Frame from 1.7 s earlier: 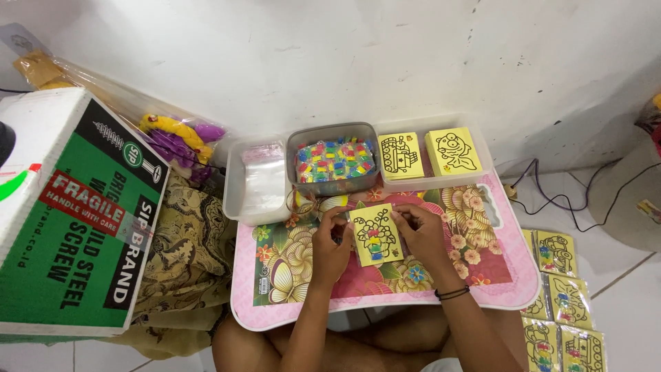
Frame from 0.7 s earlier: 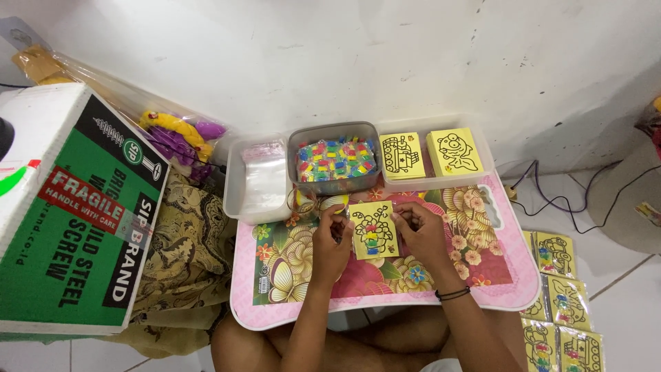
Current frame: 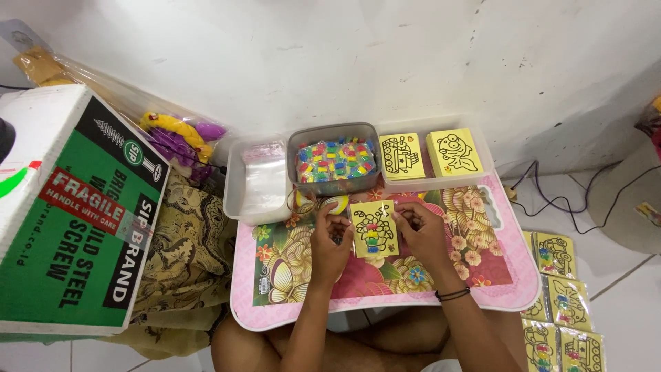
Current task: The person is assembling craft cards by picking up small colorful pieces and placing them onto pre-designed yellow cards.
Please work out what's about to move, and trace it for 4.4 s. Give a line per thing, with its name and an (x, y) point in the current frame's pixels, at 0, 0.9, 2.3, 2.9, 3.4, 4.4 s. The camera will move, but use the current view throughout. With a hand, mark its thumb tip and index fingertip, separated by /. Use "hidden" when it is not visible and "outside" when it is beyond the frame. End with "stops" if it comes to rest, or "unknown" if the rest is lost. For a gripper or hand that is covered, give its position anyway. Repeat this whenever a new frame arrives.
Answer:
left hand: (350, 228)/(337, 204) (352, 232)/(340, 205) (354, 232)/(342, 206) (352, 221)/(349, 207) (353, 225)/(356, 223) (347, 221)/(345, 208)

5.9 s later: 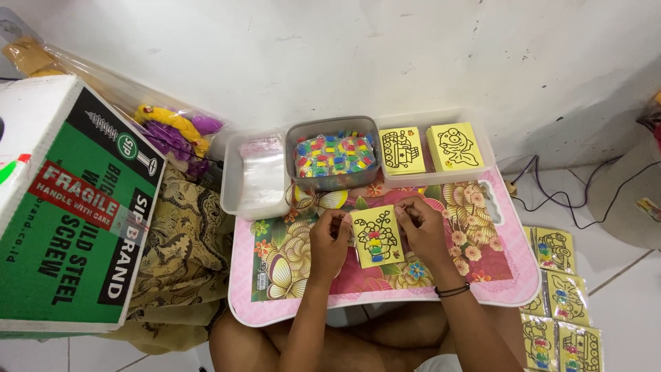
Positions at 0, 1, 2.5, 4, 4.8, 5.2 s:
left hand: (345, 215)/(352, 217) (345, 214)/(352, 210) (356, 231)/(357, 220) (352, 219)/(355, 218) stops

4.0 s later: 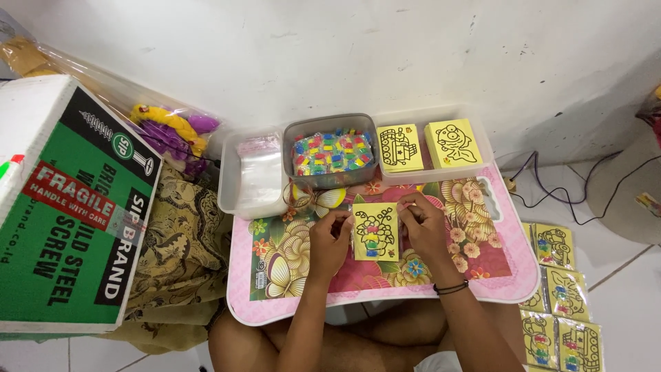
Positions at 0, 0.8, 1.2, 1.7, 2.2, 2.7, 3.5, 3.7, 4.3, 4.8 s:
left hand: (350, 218)/(353, 217) (349, 216)/(353, 216) (348, 216)/(353, 215) (349, 218)/(353, 217) (349, 219)/(354, 216) (346, 216)/(354, 213) (373, 246)/(368, 205) (374, 249)/(368, 206) stops
right hand: (400, 208)/(396, 207) (399, 210)/(394, 205) (394, 211)/(392, 205) (396, 207)/(393, 206) (397, 205)/(394, 206) (396, 205)/(394, 205) (395, 208)/(391, 204) (390, 220)/(382, 204) stops

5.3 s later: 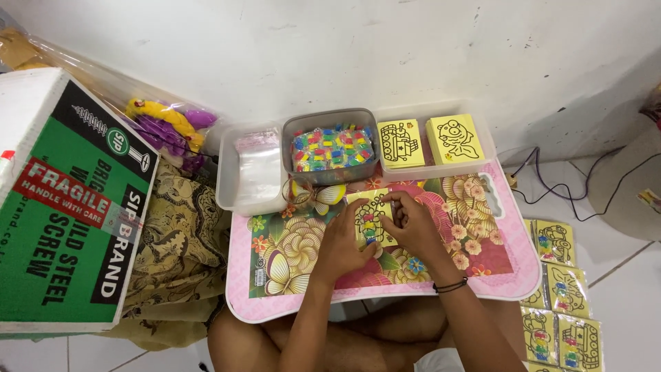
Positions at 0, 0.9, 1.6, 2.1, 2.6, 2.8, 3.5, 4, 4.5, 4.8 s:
yellow picture card packet in clear plastic: (373, 219) (373, 219) (372, 218) (372, 218) (374, 216) (373, 216) (377, 219) (390, 217) (448, 210) (590, 235)
left hand: (377, 247)/(366, 199) (375, 246)/(367, 202) (379, 245)/(367, 202) (380, 246)/(367, 201) (356, 215)/(343, 191) (352, 212)/(339, 191) (351, 210)/(356, 218) (363, 217)/(367, 226) (361, 215)/(366, 226) (360, 228)/(359, 228)
right hand: (382, 217)/(382, 200) (386, 218)/(383, 198) (386, 220)/(382, 198) (383, 220)/(381, 199) (391, 208)/(398, 188) (387, 208)/(387, 199) (392, 206)/(394, 209) (400, 200)/(402, 203) (460, 197)/(463, 194) (614, 228)/(613, 225)

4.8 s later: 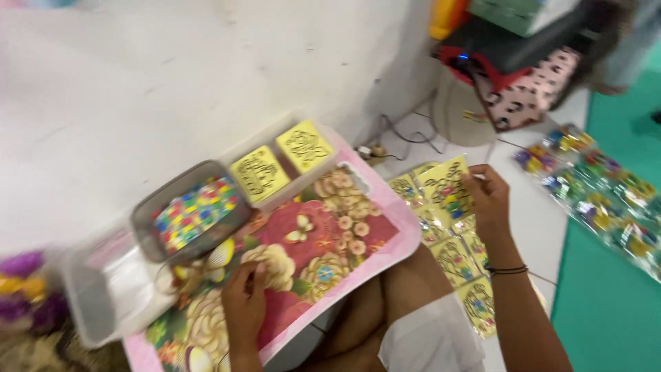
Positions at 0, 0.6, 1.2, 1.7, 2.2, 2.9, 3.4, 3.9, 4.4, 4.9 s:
yellow picture card packet in clear plastic: (449, 191) (504, 226) (476, 216) stops
left hand: (263, 270)/(265, 269) (267, 267)/(268, 266) (252, 275)/(252, 280) (248, 275)/(248, 278) (253, 270)/(254, 275) (253, 270)/(254, 273) (256, 267)/(257, 271) stops
right hand: (464, 178)/(463, 176) (518, 219)/(517, 219) (477, 209)/(479, 208) (461, 223)/(466, 203) (455, 227)/(461, 213) (455, 233)/(455, 207) (456, 231)/(454, 206) (438, 233)/(440, 209) (427, 241)/(419, 221) (426, 242)/(418, 221)

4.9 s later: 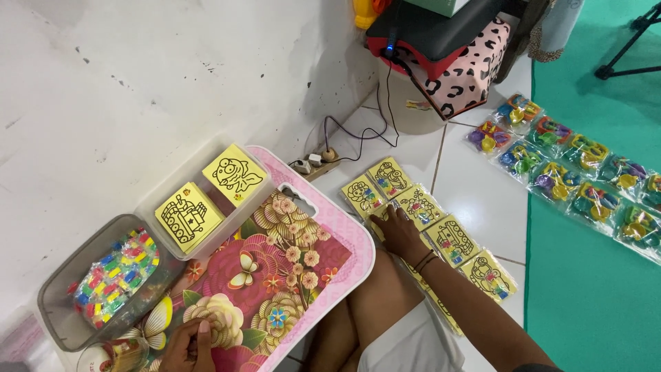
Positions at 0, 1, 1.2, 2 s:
left hand: (205, 327)/(210, 328) (208, 325)/(212, 325) (209, 324)/(213, 326) (165, 350)/(215, 331)
right hand: (386, 236)/(372, 216) (410, 221)/(413, 200) (408, 221)/(412, 203) (384, 202)/(392, 177)

